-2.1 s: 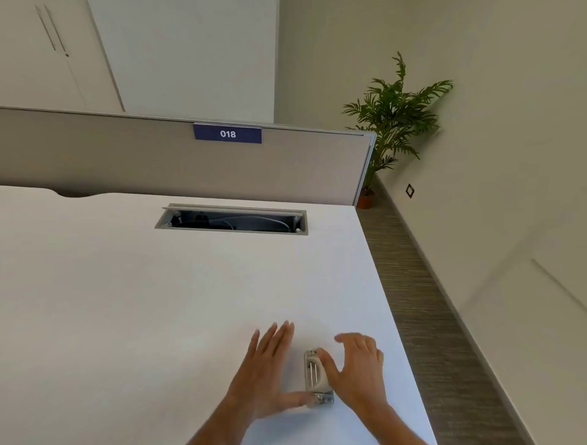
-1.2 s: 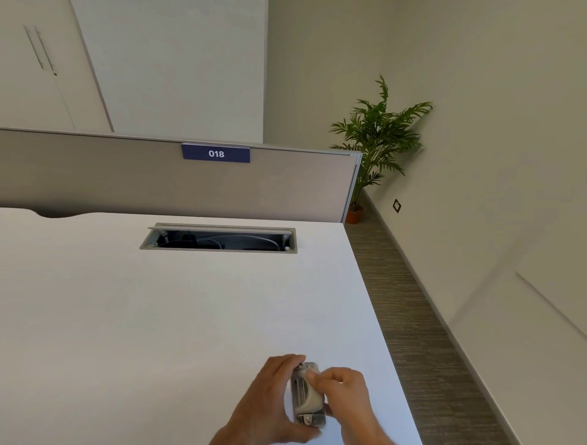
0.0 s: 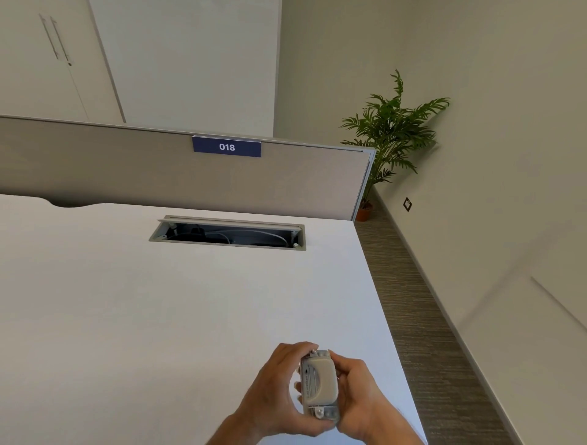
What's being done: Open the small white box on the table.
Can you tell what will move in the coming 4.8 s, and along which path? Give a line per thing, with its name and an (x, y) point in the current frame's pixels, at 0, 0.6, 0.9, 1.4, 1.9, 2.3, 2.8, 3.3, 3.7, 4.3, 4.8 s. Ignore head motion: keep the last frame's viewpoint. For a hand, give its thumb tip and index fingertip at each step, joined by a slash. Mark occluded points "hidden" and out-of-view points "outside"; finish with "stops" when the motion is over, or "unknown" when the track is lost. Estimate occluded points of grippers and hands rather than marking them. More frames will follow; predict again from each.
small grey metal hole punch: (319, 385) (308, 352) (309, 355) (311, 363) (314, 366) (314, 367) (332, 340) (334, 338) (334, 338) (331, 342) (333, 344)
left hand: (336, 422)/(323, 347) (326, 387)/(299, 323) (328, 389)/(301, 323) (333, 396)/(307, 329) (292, 332)/(307, 341) (291, 336)/(308, 341) (311, 354)/(317, 365) (323, 362)/(331, 360) (320, 361)/(329, 356) (347, 378)/(336, 302) (349, 376)/(341, 312)
right hand: (322, 353)/(300, 364) (326, 364)/(301, 371) (325, 367)/(300, 374) (313, 357)/(312, 369) (311, 363)/(326, 373) (312, 365)/(329, 376) (333, 332)/(329, 330) (337, 326)/(328, 328) (337, 326)/(328, 328) (332, 333)/(322, 333) (340, 327)/(323, 331)

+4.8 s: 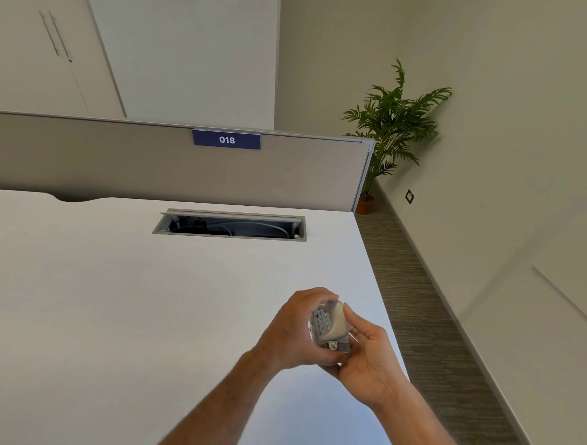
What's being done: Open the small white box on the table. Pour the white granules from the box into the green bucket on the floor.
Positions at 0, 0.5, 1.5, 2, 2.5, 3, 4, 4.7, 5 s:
small grey metal hole punch: (330, 327) (328, 324) (286, 369) stops
translucent white plastic tray: hidden (343, 350) (350, 360) (353, 362) (380, 366) (441, 400) outside outside outside
left hand: (346, 356)/(338, 296) (346, 351)/(333, 291) (299, 405)/(296, 344) (303, 414)/(294, 330) (392, 414)/(377, 326) outside/(448, 353) outside/(446, 400) outside/(409, 433) outside/(408, 438)
right hand: (337, 310)/(321, 316) (352, 311)/(332, 318) (357, 352)/(343, 357) (359, 353)/(344, 357) (389, 355)/(369, 356) (458, 394)/(435, 387) outside outside outside

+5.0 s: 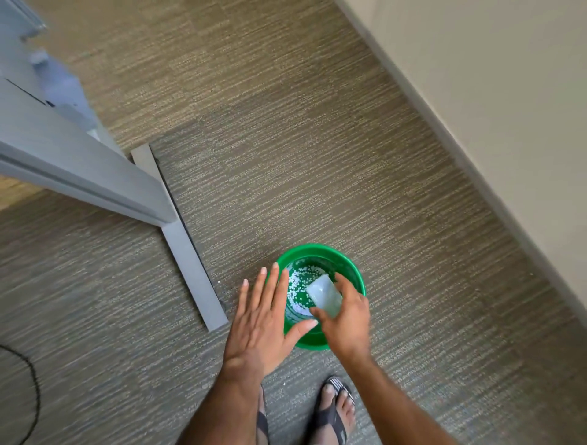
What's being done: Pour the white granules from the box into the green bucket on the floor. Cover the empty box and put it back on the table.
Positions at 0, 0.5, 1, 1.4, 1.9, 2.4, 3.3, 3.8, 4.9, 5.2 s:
translucent white plastic tray: (325, 295) (336, 293) (476, 136) hidden hidden hidden hidden hidden hidden hidden
left hand: (312, 318)/(280, 269) (322, 313)/(287, 255) unknown
right hand: (311, 308)/(337, 274) (316, 302)/(344, 274) outside/(388, 83) unknown

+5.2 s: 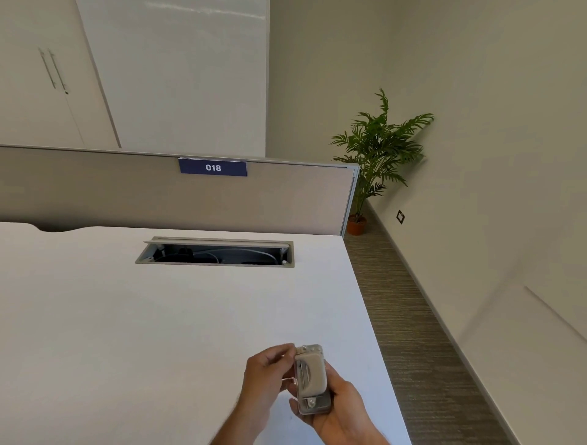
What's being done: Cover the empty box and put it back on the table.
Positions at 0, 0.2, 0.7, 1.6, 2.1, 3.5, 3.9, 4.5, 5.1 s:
small grey metal hole punch: (313, 379) (313, 377) (313, 370) (317, 371) (317, 368) (317, 362) (315, 365) (312, 368) (298, 401)
left hand: (292, 356)/(298, 350) (294, 345)/(303, 338) (326, 404)/(316, 335) (328, 408)/(320, 338) (332, 400)/(320, 334) (299, 385)/(310, 361) (299, 388)/(305, 366) (291, 392)/(299, 371) (275, 384)/(261, 363)
right hand: (319, 363)/(297, 366) (328, 360)/(296, 367) (323, 355)/(298, 357) (327, 348)/(303, 350) (328, 353)/(304, 352) (330, 389)/(310, 367) (329, 391)/(310, 371) (327, 363)/(321, 352) (305, 395)/(302, 405)

